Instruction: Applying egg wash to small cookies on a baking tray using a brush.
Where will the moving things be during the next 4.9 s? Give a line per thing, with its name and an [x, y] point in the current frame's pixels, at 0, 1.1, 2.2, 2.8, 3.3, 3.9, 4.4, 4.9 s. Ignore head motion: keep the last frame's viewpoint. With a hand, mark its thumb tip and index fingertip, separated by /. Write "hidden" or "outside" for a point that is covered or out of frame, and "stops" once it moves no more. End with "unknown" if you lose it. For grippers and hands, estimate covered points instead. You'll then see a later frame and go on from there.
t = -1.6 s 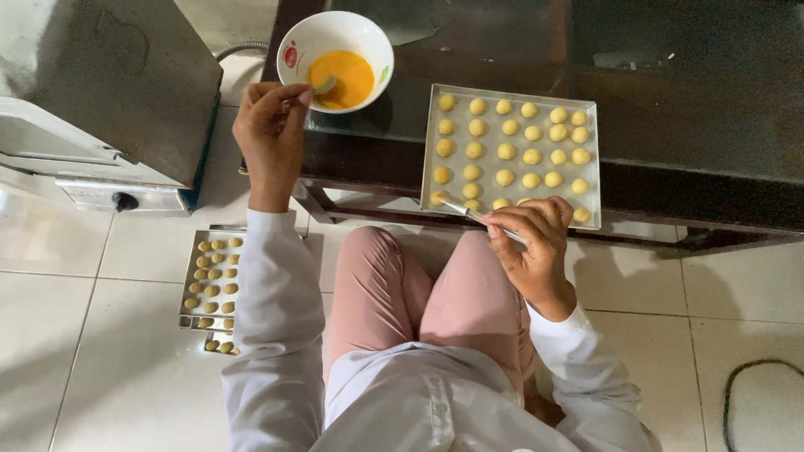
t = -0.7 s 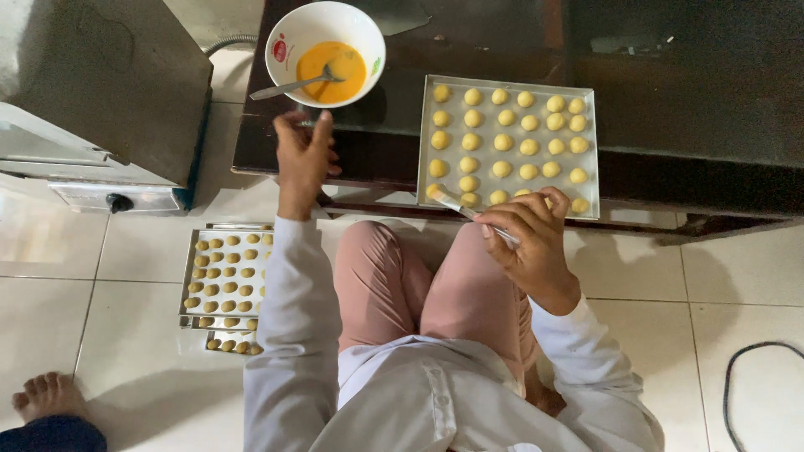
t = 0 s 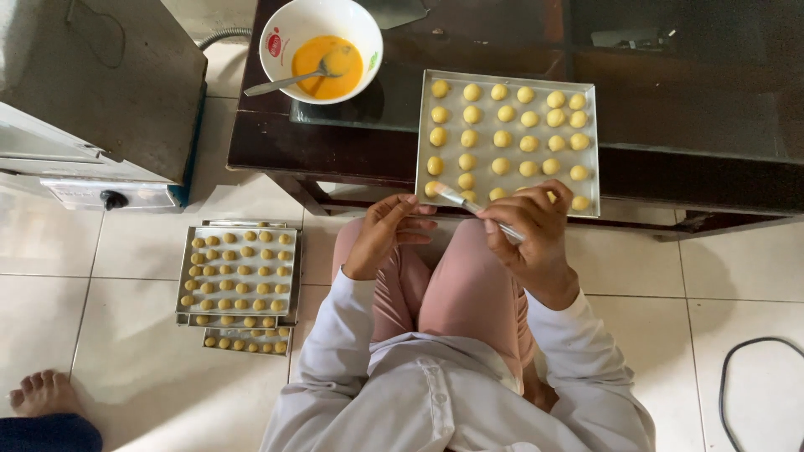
small pastry brush: [479, 211] [388, 67] [460, 75] [453, 86] [453, 79] [454, 77] [453, 83] [449, 84]
metal baking tray of cookies: [507, 143] [462, 132] stops
left hand: [413, 197]/[419, 203] [372, 196]/[380, 194] [369, 197]/[381, 191] [368, 227]/[376, 227] [387, 269]/[375, 254] [385, 267]/[362, 240] [343, 235]/[346, 224] [366, 192]/[377, 188]
right hand: [483, 220]/[477, 214] [394, 70]/[394, 61] [464, 76]/[463, 71] [455, 93]/[449, 90] [449, 85]/[448, 79] [450, 83]/[453, 79] [450, 88]/[452, 83] [445, 88]/[446, 85]

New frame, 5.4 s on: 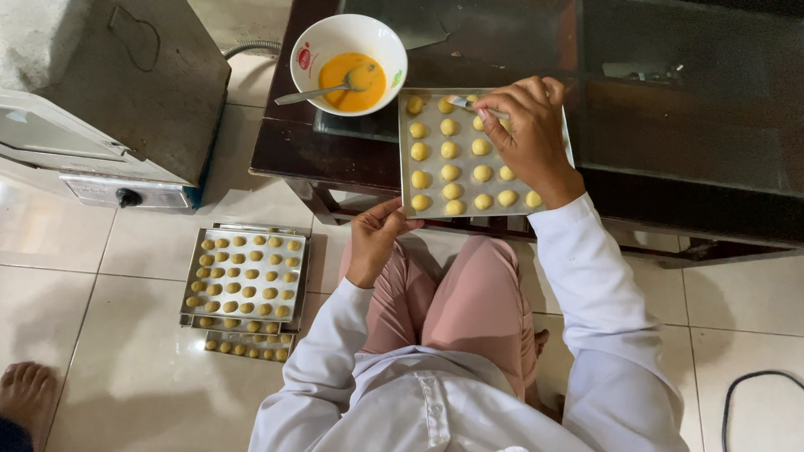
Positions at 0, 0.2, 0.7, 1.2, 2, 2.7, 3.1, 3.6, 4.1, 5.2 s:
small pastry brush: [480, 109] [489, 116] [493, 132] [497, 102] [440, 66] [491, 140] [492, 138] [494, 136] [492, 138] [485, 161]
right hand: [477, 112]/[477, 108] [485, 118]/[484, 113] [497, 135]/[491, 133] [505, 104]/[504, 102] [458, 50]/[455, 57] [488, 144]/[480, 140] [494, 143]/[489, 141] [495, 141]/[490, 138] [498, 143]/[492, 140] [490, 165]/[484, 165]

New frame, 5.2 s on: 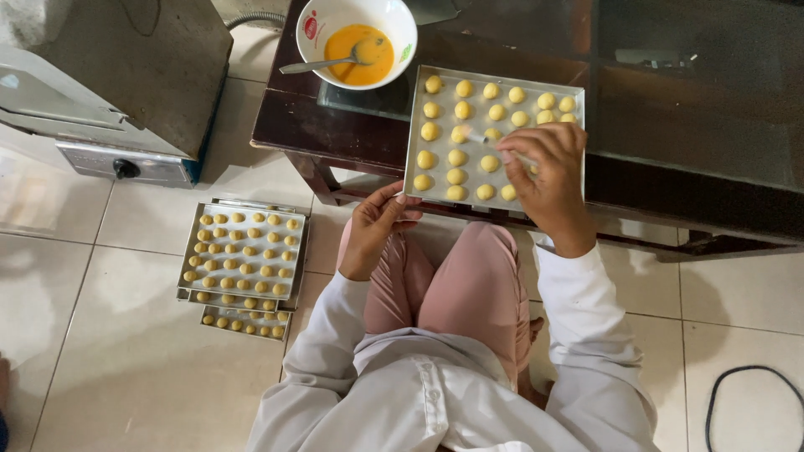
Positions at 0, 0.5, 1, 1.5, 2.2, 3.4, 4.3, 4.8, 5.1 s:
small pastry brush: [496, 144] [500, 149] [501, 144] [501, 145] [435, 58] [499, 139] [505, 149] [498, 140] [496, 151]
right hand: [502, 149]/[496, 148] [506, 150]/[501, 152] [505, 145]/[502, 145] [503, 146]/[500, 147] [423, 55]/[427, 55] [506, 142]/[501, 137] [507, 150]/[503, 149] [491, 136]/[489, 135] [495, 150]/[492, 151]

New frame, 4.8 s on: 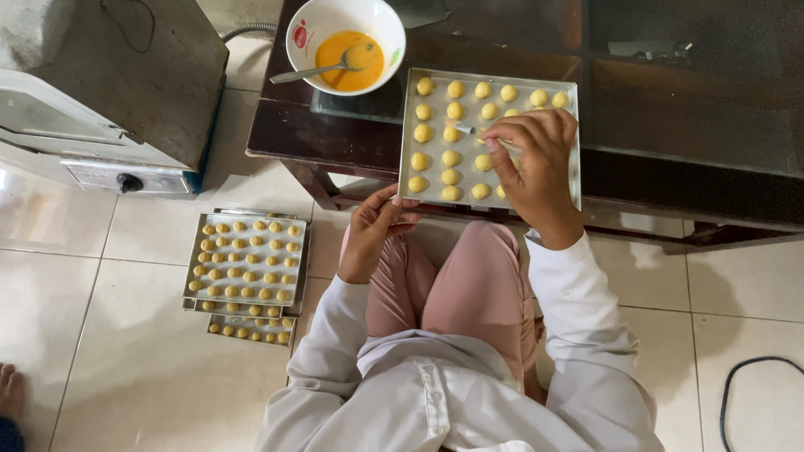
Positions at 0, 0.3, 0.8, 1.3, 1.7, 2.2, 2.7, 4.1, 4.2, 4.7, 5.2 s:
small pastry brush: [490, 138] [489, 150] [494, 143] [487, 176] [491, 178] [489, 167] [496, 164] [476, 91] [487, 119] [482, 171] [482, 170]
right hand: [483, 135]/[481, 134] [487, 149]/[486, 150] [495, 143]/[491, 142] [487, 182]/[484, 179] [491, 180]/[488, 179] [487, 168]/[484, 169] [500, 164]/[497, 164] [515, 77]/[507, 77] [526, 101]/[522, 102] [484, 178]/[480, 177] [482, 173]/[480, 174]

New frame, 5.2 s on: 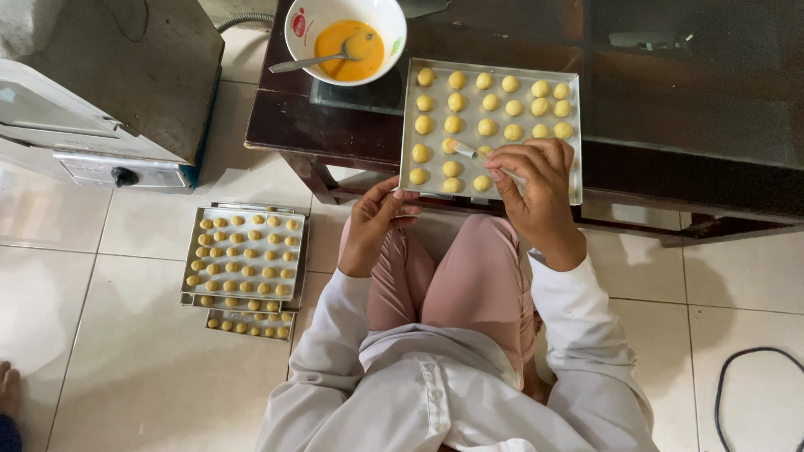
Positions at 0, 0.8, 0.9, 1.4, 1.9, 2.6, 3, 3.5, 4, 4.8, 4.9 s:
small pastry brush: [487, 161] [493, 154] [487, 156] [494, 156] [489, 182] [492, 182] [493, 175] [493, 175] [497, 173] [505, 119] [491, 83]
left hand: [397, 193]/[402, 178] [398, 191]/[403, 177] [399, 191]/[403, 176] [396, 190]/[403, 177] [398, 189]/[404, 176] [398, 189]/[403, 176] [397, 189]/[398, 176] [461, 209]/[446, 185] [386, 190]/[375, 170] [400, 191]/[399, 175] [402, 196]/[405, 178]
right hand: [487, 164]/[485, 165] [491, 154]/[488, 154] [484, 156]/[482, 156] [498, 156]/[493, 155] [490, 184]/[485, 184] [493, 184]/[488, 184] [491, 176]/[487, 175] [493, 175]/[490, 173] [499, 171]/[496, 170] [564, 111]/[552, 111] [539, 84]/[536, 75]

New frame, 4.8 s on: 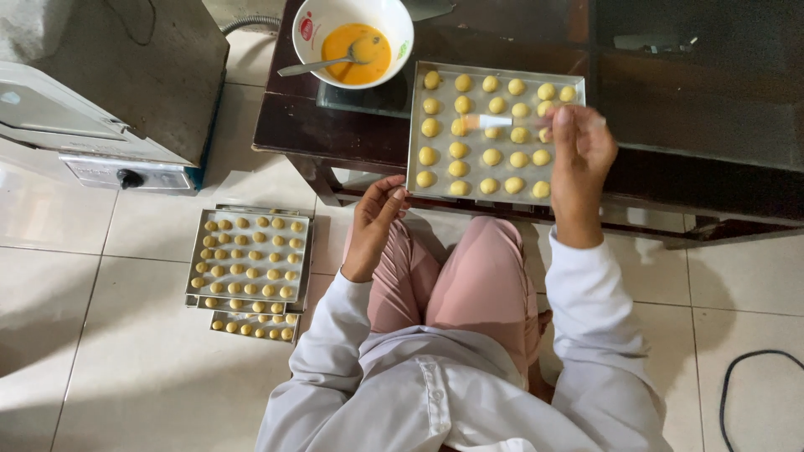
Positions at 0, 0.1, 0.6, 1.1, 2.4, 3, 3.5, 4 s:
small pastry brush: [507, 122] [494, 86] [402, 44] [436, 45] [492, 199] [494, 198] [490, 197] [497, 194]
right hand: [566, 114]/[555, 114] [542, 87]/[539, 78] [402, 29]/[405, 33] [454, 25]/[450, 35] [492, 198]/[494, 197] [495, 204]/[496, 197] [489, 199]/[492, 195] [498, 196]/[501, 191]

